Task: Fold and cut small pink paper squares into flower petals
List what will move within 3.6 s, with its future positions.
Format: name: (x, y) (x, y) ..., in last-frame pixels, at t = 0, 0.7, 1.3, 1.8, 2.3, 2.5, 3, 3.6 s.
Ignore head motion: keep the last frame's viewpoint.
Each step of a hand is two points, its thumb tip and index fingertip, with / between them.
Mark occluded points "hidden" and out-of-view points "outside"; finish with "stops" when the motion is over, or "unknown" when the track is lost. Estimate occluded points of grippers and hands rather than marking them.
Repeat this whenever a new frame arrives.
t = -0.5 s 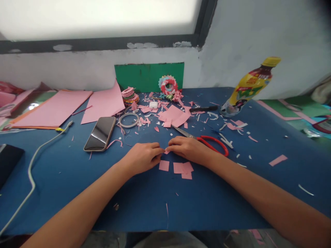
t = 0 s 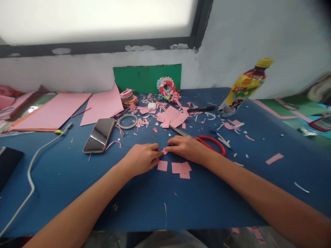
left hand: (158, 157)/(164, 155) (158, 158)/(162, 155) (158, 155)/(163, 154) (160, 157)/(164, 156) (161, 156)/(165, 157) (165, 154)/(165, 157) (162, 154)/(166, 155) (163, 156)/(166, 154)

